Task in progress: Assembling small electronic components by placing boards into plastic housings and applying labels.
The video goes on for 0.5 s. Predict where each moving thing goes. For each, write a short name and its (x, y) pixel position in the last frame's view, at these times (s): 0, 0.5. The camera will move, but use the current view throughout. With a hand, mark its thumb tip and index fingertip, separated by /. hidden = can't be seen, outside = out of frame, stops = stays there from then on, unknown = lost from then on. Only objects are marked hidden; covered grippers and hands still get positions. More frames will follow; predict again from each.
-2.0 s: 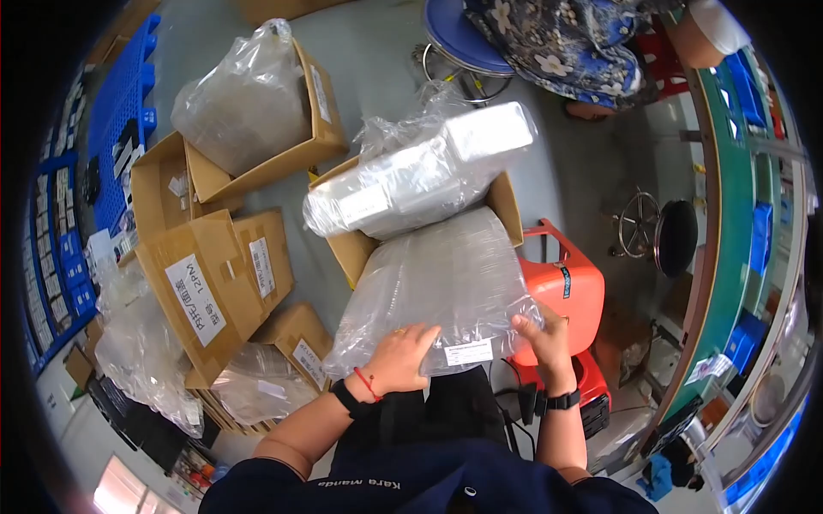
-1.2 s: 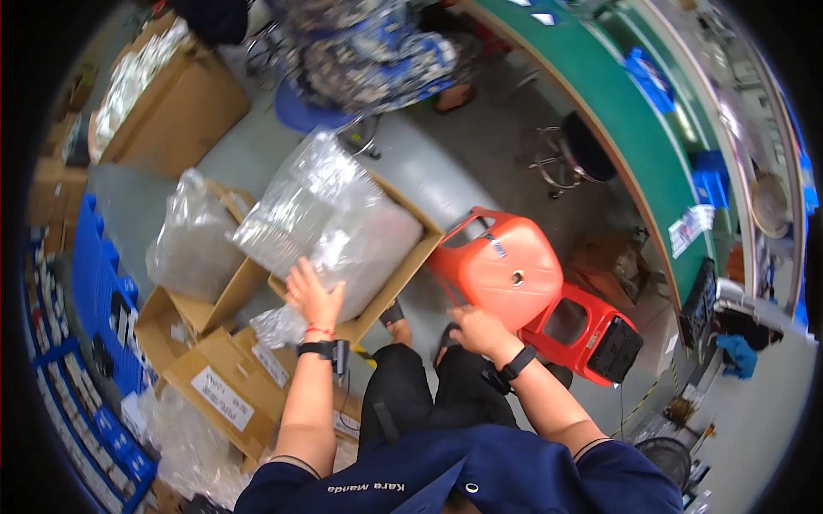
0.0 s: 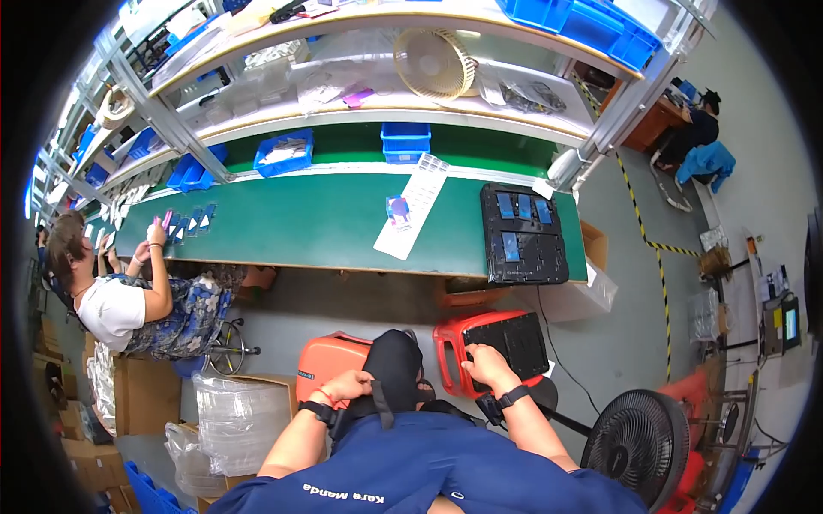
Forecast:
left hand: (371, 392)/(377, 391) (329, 333)/(331, 332)
right hand: (464, 366)/(468, 351) (446, 258)/(459, 235)

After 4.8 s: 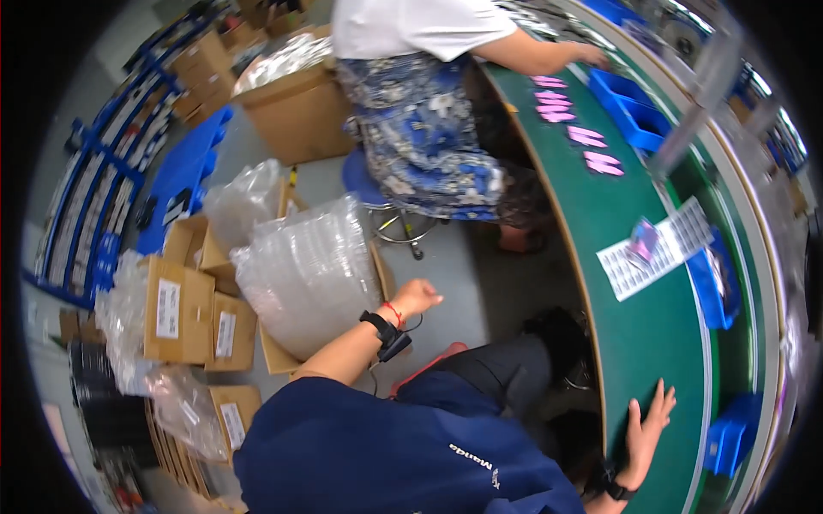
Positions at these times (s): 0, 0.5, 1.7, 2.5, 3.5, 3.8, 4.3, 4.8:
labelled plastic bag of clear trays: (309, 280) (309, 280) (309, 280) (360, 301) (352, 376) (351, 368) (340, 360) (338, 363)
open cardboard box: (328, 308) (335, 321) (357, 332) (369, 315) stops
left hand: (448, 300)/(438, 297) (409, 323)/(392, 327) (435, 333)/(429, 332) (369, 264)/(359, 255) (424, 371)/(433, 361) (432, 388)/(426, 380) (401, 369)/(396, 364) (399, 386)/(392, 376)
right hand: (636, 407)/(664, 384) (646, 400)/(670, 383) (646, 394)/(671, 377) (639, 395)/(662, 376) (458, 348)/(466, 347) (458, 344)/(467, 344) (419, 380)/(409, 365) (416, 384)/(416, 368)

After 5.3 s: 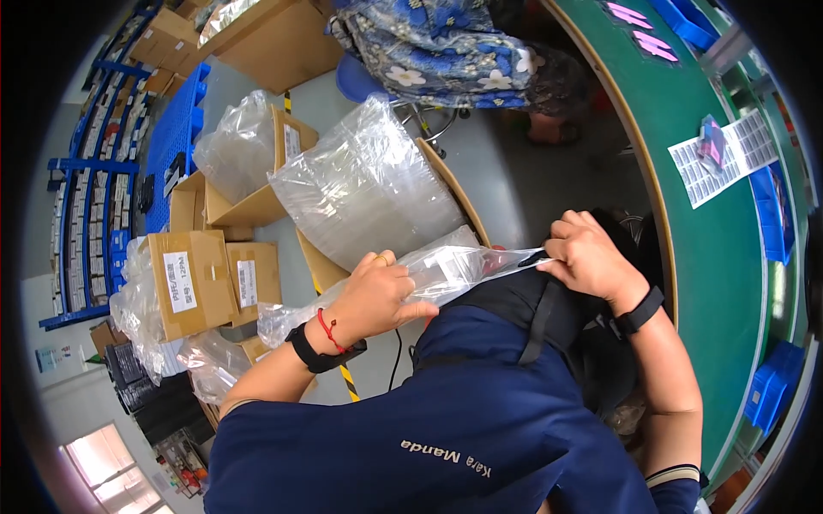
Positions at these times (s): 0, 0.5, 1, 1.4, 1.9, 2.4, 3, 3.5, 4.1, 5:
labelled plastic bag of clear trays: (386, 285) (404, 281) (378, 283) (423, 180) (413, 202) (403, 222) (386, 293) (389, 272) (411, 285) (475, 266)
stack of clear plastic trays: hidden hidden hidden hidden hidden hidden hidden hidden (436, 170) (775, 315)
left hand: (429, 310)/(403, 298) (443, 271)/(467, 253) (418, 271)/(433, 260) (503, 289)/(532, 295) (487, 264)/(513, 269) (400, 278)/(424, 262) (409, 281)/(424, 238) (396, 246)/(410, 200) (384, 167)/(385, 129) (774, 301)/(750, 251)
right hand: (546, 271)/(559, 261) (484, 281)/(488, 282) (482, 280)/(484, 280) (454, 259)/(456, 253) (428, 252)/(432, 241) (434, 276)/(433, 271) (486, 282)/(482, 278) (503, 275)/(506, 271) (532, 290)/(525, 282) (513, 287)/(517, 284)

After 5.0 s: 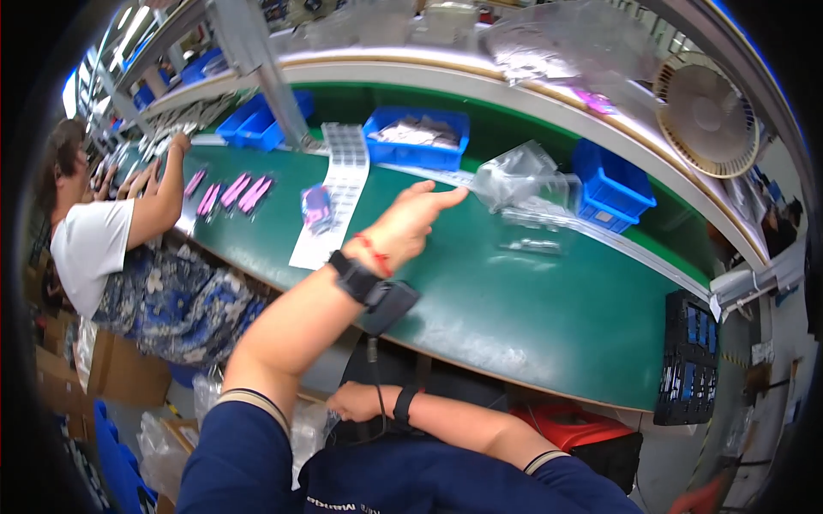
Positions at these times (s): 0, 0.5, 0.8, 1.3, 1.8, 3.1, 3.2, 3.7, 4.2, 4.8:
labelled plastic bag of clear trays: (306, 430) (269, 477) (268, 484) (268, 481) (263, 471) (259, 475) (264, 469) (205, 406) stops
stack of clear plastic trays: hidden hidden hidden hidden hidden (199, 384) (203, 372) (463, 229) (507, 212) (499, 198)
clear plastic tray: (532, 242) (532, 242) (532, 242) (532, 242) (532, 242) (532, 242) (532, 242) (545, 315) (543, 275) (546, 270)
left hand: (460, 188)/(428, 193) (263, 429)/(265, 429) (305, 443)/(308, 437) (307, 445)/(305, 429) (289, 458)/(301, 437) (203, 408)/(187, 364) (189, 394)/(179, 354) (444, 225)/(449, 227) (495, 212)/(495, 212) (485, 222)/(472, 215)
right hand: (346, 417)/(344, 414) (349, 413)/(350, 406) (348, 414)/(350, 407) (331, 414)/(331, 410) (325, 421)/(324, 416) (327, 427)/(320, 415) (326, 428)/(317, 415) (518, 346)/(564, 307) (552, 305)/(569, 259) (573, 210)/(626, 172)

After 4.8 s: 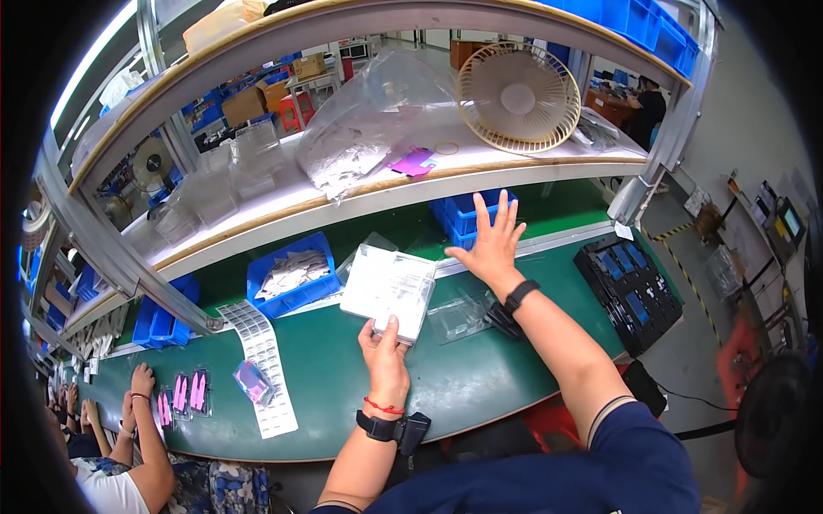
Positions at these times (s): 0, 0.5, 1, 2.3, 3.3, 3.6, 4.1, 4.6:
stack of clear plastic trays: (388, 290) (388, 288) (391, 287) (395, 285) (382, 313) (394, 286) (411, 270) (416, 254)
stacked blue plastic bins: (471, 216) (473, 217) (475, 211) (570, 197) stops
clear plastic tray: (459, 319) (459, 319) (459, 319) (459, 319) (495, 294) (479, 272) (497, 275) (497, 275)
left hand: (389, 319)/(376, 316) (391, 319)/(375, 315) (388, 320)/(374, 315) (388, 319)/(377, 313) (432, 358)/(387, 314) (413, 342)/(379, 295) (393, 337)/(384, 299) (391, 334)/(382, 303)
right hand: (455, 254)/(480, 194) (458, 243)/(521, 196) (464, 229)/(525, 185) (551, 214)/(593, 185) (478, 336)/(487, 288) (473, 303)/(468, 265) (536, 364)/(552, 341) (540, 359)/(551, 341)

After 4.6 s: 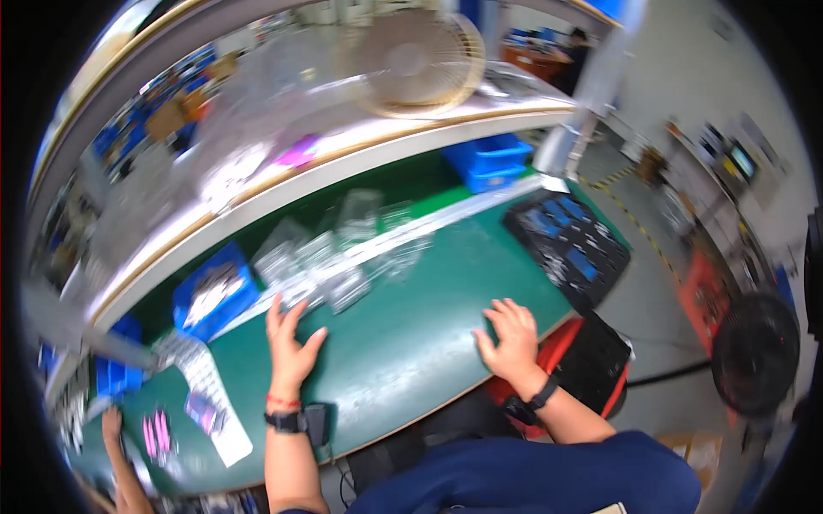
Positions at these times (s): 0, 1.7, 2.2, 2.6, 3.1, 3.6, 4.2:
clear plastic tray: hidden hidden (354, 334) (332, 394) (312, 392) (304, 399) (304, 399)
clear plastic tray: hidden hidden hidden (353, 358) (386, 367) (377, 365) (371, 366)
clear plastic tray: hidden (310, 277) (400, 324) (426, 328) stops
clear plastic tray: (477, 244) (477, 244) (477, 244) (477, 244) (477, 241) (483, 298) (474, 318)
left hand: (320, 334)/(303, 305) (310, 311)/(306, 305) (343, 329)/(344, 333) (307, 368)/(311, 371) (343, 405)/(321, 383) (392, 400)/(377, 374) (368, 416)/(360, 404)
right hand: (480, 333)/(490, 313) (309, 290)/(327, 234) (383, 336)/(402, 277) (339, 367)/(352, 311) (473, 263)/(489, 235) (497, 294)/(491, 276) (578, 257)/(584, 246)

